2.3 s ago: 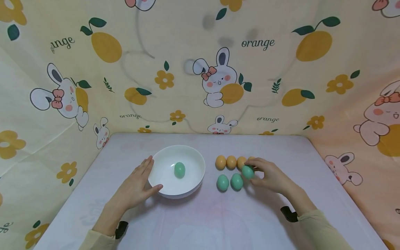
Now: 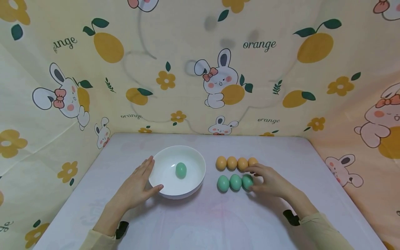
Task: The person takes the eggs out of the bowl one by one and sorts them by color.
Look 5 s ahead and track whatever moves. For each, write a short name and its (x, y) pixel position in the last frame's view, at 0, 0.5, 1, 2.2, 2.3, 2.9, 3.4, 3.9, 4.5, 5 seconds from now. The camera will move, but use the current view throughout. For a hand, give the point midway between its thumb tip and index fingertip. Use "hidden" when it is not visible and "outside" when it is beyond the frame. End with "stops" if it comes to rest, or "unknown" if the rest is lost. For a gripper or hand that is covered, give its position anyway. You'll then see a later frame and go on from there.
green egg: (181, 170) (181, 170) (181, 170) (181, 170) (180, 170) (180, 170) (180, 167) (186, 161) (208, 156) (229, 157)
right hand: (249, 179) (231, 168) (203, 162) (183, 168) (183, 169) (183, 170) (183, 168) (190, 162) (212, 157) (232, 158)

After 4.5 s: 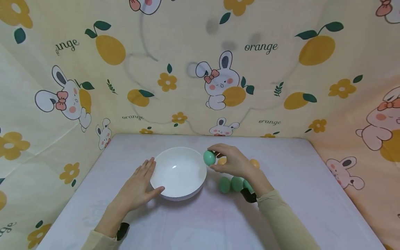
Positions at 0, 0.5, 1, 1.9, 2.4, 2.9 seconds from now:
green egg: (209, 158) (230, 159) (253, 165) (262, 182) (261, 184) hidden
right hand: (213, 159) (233, 160) (257, 166) (265, 182) (265, 184) unknown

